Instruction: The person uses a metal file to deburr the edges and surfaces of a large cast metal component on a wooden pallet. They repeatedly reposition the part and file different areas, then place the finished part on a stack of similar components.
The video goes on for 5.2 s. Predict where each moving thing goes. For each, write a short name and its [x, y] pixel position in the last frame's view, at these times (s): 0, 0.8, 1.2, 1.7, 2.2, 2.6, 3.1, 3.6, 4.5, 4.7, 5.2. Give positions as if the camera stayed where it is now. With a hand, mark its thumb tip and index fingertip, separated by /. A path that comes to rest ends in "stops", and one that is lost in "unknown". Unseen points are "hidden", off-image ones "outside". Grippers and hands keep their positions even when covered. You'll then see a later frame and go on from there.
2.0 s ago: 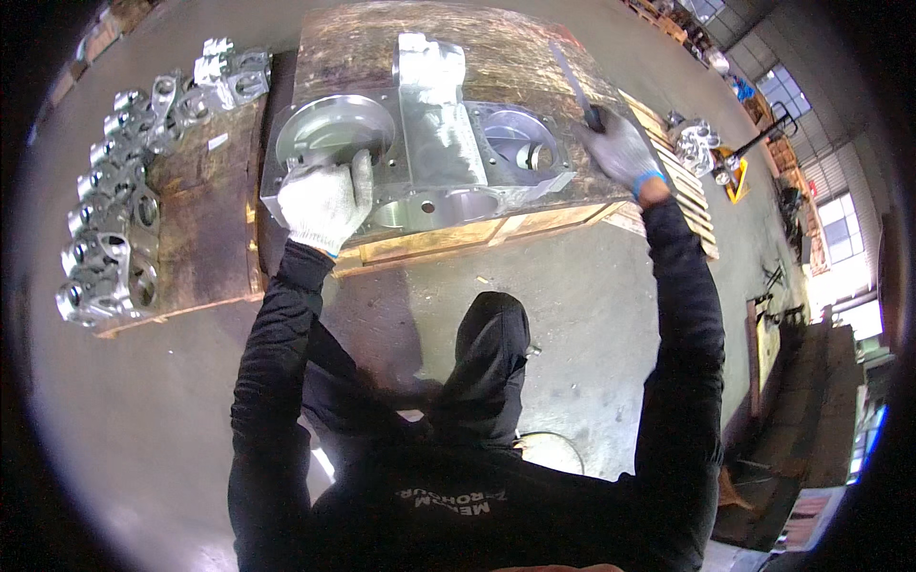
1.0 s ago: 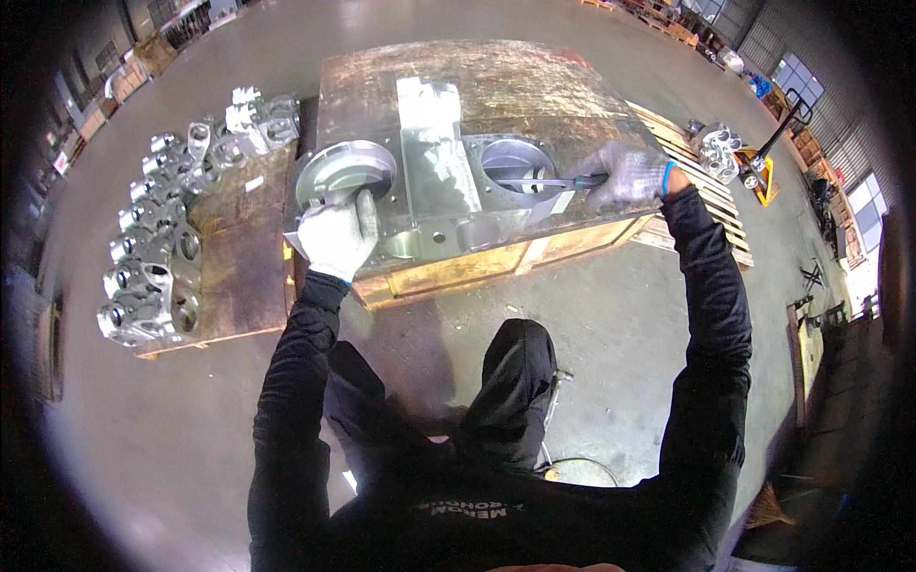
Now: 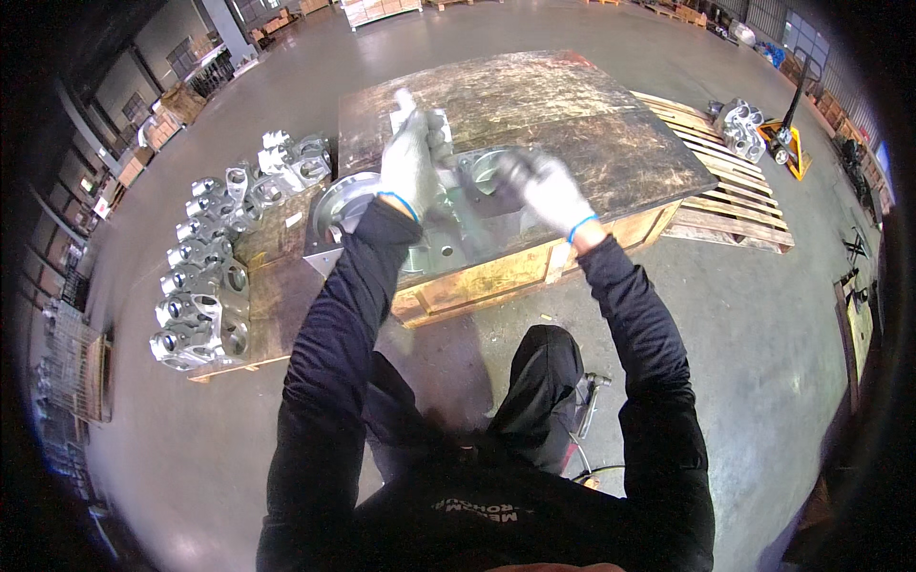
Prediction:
metal file with dark green handle: [445, 174] [467, 163] [484, 132] [502, 133] [483, 138] [488, 125] [504, 131] [507, 134] [453, 98] [470, 118] [591, 229]
left hand: [421, 108]/[446, 118] [528, 178]/[523, 177] [513, 186]/[519, 188] [494, 190]/[511, 192] [525, 179]/[527, 180] [482, 175]/[483, 172] [488, 175]/[491, 173] [499, 191]/[505, 189] [491, 81]/[499, 76] [475, 42]/[496, 49] [371, 231]/[356, 233]
right hand: [503, 169]/[504, 159] [549, 147]/[551, 157] [547, 147]/[552, 160] [542, 149]/[551, 161] [544, 149]/[551, 163] [542, 150]/[548, 166] [539, 148]/[546, 168] [539, 149]/[549, 165] [552, 137]/[573, 133] [505, 148]/[514, 129] [589, 252]/[604, 228]

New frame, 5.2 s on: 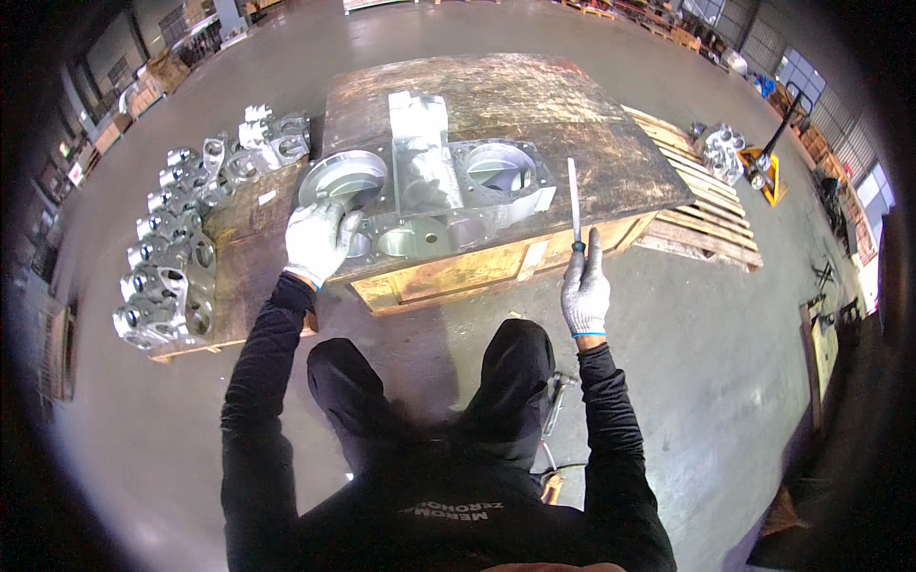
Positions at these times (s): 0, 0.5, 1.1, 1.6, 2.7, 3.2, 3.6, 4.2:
metal file with dark green handle: [577, 229] [547, 166] [570, 195] [547, 165] [577, 143] [556, 143] [511, 143] [469, 121]
left hand: [359, 211]/[342, 212] [340, 185]/[324, 218] [347, 206]/[341, 221] [340, 209]/[342, 211] [350, 212]/[343, 219] [355, 208]/[348, 220] [359, 203]/[353, 223] [364, 204]/[358, 220]
right hand: [573, 251]/[589, 229] [554, 201]/[555, 179] [588, 214]/[580, 198] [564, 184]/[557, 168] [586, 157]/[576, 147] [558, 151]/[558, 148] [512, 152]/[522, 161] [473, 135]/[475, 127]

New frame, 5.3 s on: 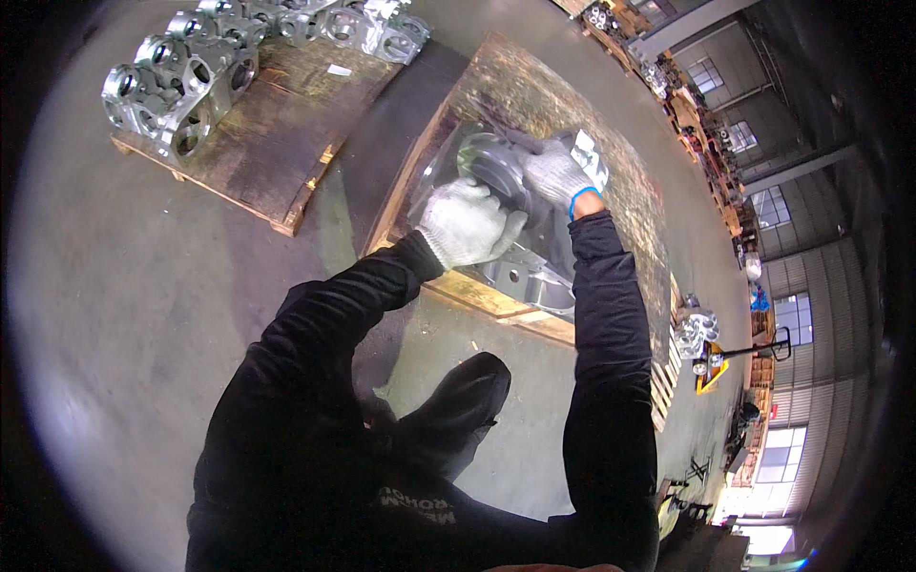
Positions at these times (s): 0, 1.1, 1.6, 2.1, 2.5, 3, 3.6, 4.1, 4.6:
metal file with dark green handle: [512, 137] [476, 125] [460, 134] [472, 195] [441, 192] [455, 193] [421, 163] [586, 277] [588, 270]
large cast metal housing with two round bores: [532, 226] [539, 224] [536, 230] [544, 243] [544, 231] [546, 235] [552, 239] [548, 235] [536, 231]
left hand: [515, 217]/[493, 219] [516, 226]/[500, 222] [520, 220]/[496, 213] [518, 261]/[525, 236] [517, 238]/[520, 220] [477, 196]/[499, 203] [502, 203]/[521, 194] [443, 158]/[454, 142] [427, 140]/[428, 133]
right hand: [523, 156]/[516, 140] [490, 144]/[482, 136] [481, 152]/[469, 131] [503, 221]/[493, 199] [480, 239]/[460, 204] [476, 238]/[468, 204] [439, 195]/[428, 159] [581, 318]/[590, 295] [589, 304]/[590, 286]

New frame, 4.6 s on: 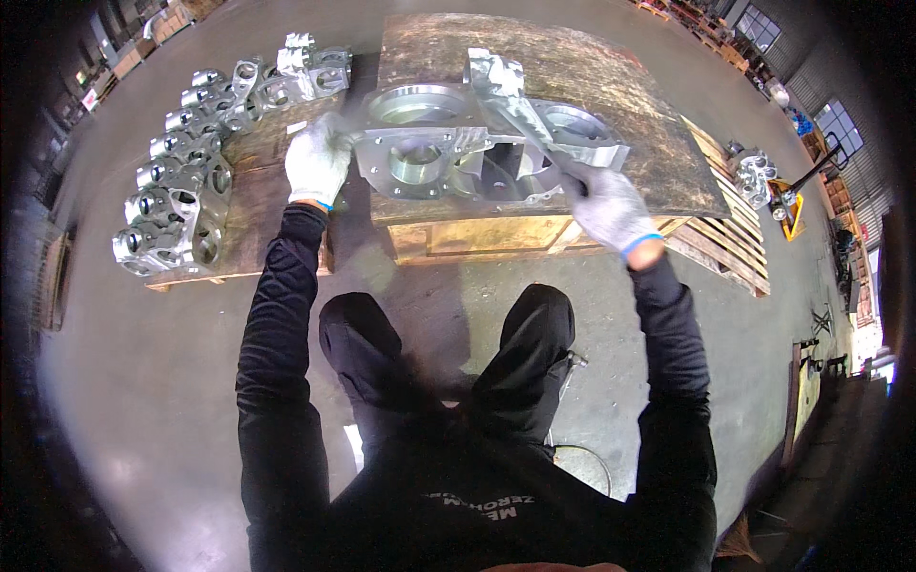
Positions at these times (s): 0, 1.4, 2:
metal file with dark green handle: [544, 149] [557, 150] [608, 167]
left hand: [350, 135]/[347, 130] [442, 127]/[416, 119] [433, 132]/[410, 123]
right hand: [564, 179]/[559, 162] [564, 190]/[564, 174] [604, 194]/[607, 168]

